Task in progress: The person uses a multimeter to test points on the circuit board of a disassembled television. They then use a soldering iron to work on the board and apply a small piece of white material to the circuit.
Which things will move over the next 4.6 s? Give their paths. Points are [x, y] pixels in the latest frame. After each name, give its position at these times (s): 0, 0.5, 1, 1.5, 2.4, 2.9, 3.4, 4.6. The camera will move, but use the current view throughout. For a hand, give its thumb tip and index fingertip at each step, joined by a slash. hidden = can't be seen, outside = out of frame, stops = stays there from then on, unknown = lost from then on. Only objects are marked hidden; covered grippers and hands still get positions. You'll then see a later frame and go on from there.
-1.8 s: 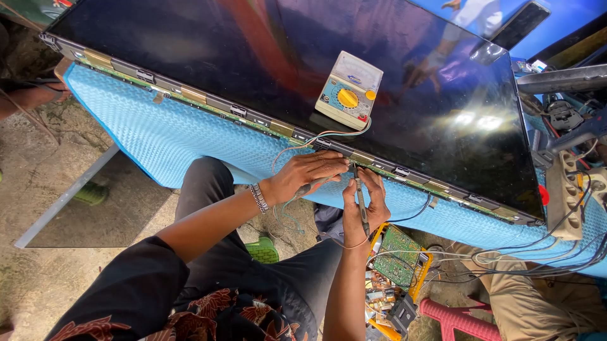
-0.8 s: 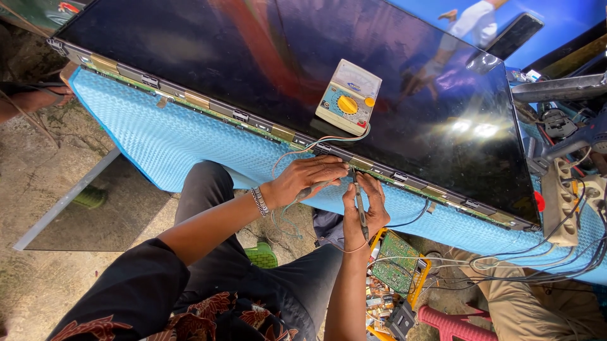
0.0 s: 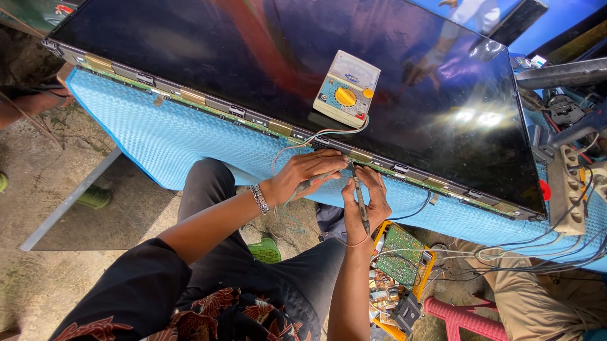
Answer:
left hand: [334, 176]/[340, 150] [331, 175]/[339, 153] [332, 174]/[340, 159] [335, 175]/[340, 155] [334, 178]/[341, 160] [328, 180]/[342, 162] [330, 178]/[341, 162] [335, 186]/[345, 165]

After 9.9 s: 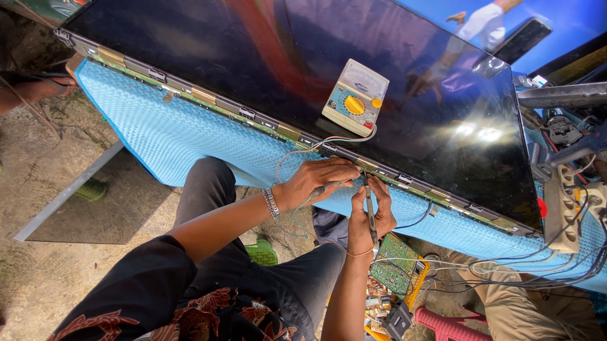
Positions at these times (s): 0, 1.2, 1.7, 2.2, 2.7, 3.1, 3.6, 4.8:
gray multimeter probe with red lead: [370, 210] [370, 211] [370, 210] [370, 209] [369, 209] [370, 209] [370, 212] outside
left hand: [339, 183]/[353, 162] [340, 185]/[353, 161] [341, 183]/[352, 158] [347, 184]/[356, 160] [345, 187]/[357, 163] [342, 186]/[355, 161] [341, 183]/[354, 162] [343, 192]/[351, 175]
right hand: [363, 186]/[369, 181] [363, 188]/[370, 181] [363, 187]/[370, 181] [363, 188]/[370, 181] [362, 188]/[370, 181] [362, 188]/[370, 181] [362, 188]/[369, 182] outside

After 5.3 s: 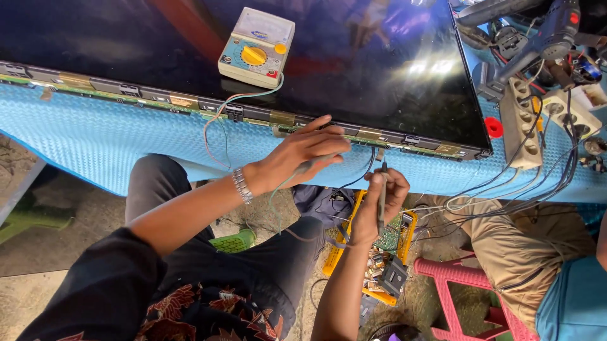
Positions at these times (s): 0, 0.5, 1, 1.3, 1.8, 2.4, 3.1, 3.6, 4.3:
gray multimeter probe with green lead: [315, 162] [338, 142] [342, 146] [342, 149] [343, 145] stops
gray multimeter probe with red lead: [382, 197] [375, 181] [380, 181] [381, 181] [381, 176] [382, 175] [382, 177] [384, 175] [386, 173]
left hand: [335, 152]/[339, 146] [360, 144]/[367, 138] [358, 148]/[365, 143] [359, 149]/[365, 144] [360, 142]/[364, 137] [359, 144]/[363, 139] [357, 144]/[363, 139] [356, 152]/[361, 149] [361, 142]/[364, 138]
right hand: [379, 177]/[388, 172] [369, 159]/[376, 152] [370, 156]/[376, 148] [370, 154]/[377, 148] [368, 154]/[378, 145] [370, 155]/[378, 149] stops

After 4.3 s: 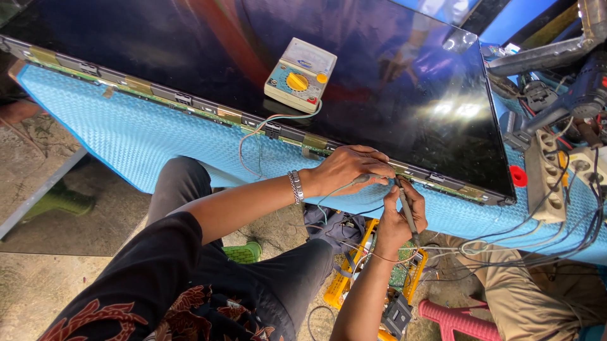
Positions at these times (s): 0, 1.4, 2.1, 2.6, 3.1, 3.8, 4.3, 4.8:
gray multimeter probe with green lead: [370, 177] [344, 190] stops
gray multimeter probe with red lead: [406, 209] [395, 214] [392, 209] stops
left hand: [385, 176]/[389, 172] [364, 182]/[372, 177] [371, 187]/[381, 179] stops
right hand: [396, 188]/[402, 183] [389, 191]/[396, 185] [386, 188]/[394, 181] stops

